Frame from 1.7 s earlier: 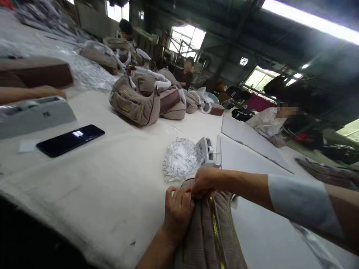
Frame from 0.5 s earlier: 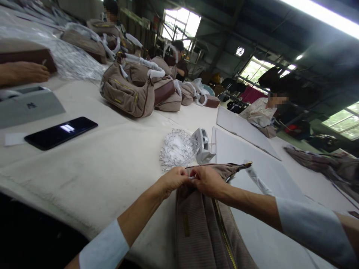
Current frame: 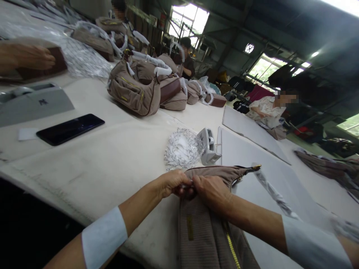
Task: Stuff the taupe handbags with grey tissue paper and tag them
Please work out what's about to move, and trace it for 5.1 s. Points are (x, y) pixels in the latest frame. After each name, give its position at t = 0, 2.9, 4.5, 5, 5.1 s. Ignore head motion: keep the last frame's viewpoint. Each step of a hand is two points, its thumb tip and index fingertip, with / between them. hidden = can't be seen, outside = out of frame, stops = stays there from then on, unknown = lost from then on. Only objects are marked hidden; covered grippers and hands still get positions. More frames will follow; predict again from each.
taupe handbag: (209, 223) hidden (140, 60) stops
taupe handbag: hidden outside (287, 245) (255, 243) (247, 243)
right hand: (199, 186)/(196, 186) outside unknown

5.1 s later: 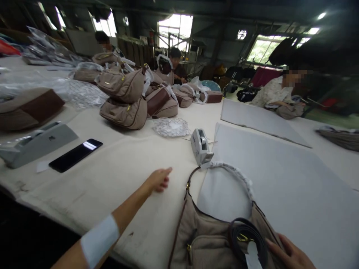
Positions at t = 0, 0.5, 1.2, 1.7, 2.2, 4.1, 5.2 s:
taupe handbag: (198, 248) (148, 248) (121, 254) (148, 232) (141, 243) (131, 235) (109, 268)
coiled dark brown strap: (247, 241) (247, 241) (185, 177) (175, 174) (177, 179) hidden hidden
left hand: (174, 171)/(171, 175) (134, 197)/(139, 195) (145, 206)/(146, 204) (139, 223)/(143, 223) (108, 247)/(116, 243) (110, 231)/(91, 211) outside/(10, 265)

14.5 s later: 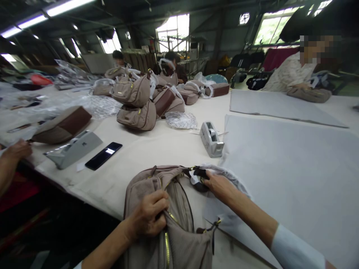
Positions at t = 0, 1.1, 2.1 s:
taupe handbag: (165, 220) (115, 212) (161, 186)
coiled dark brown strap: (201, 180) (187, 161) (187, 161)
right hand: (209, 183)/(205, 186) (160, 174)/(140, 159) (293, 225)/(284, 220)

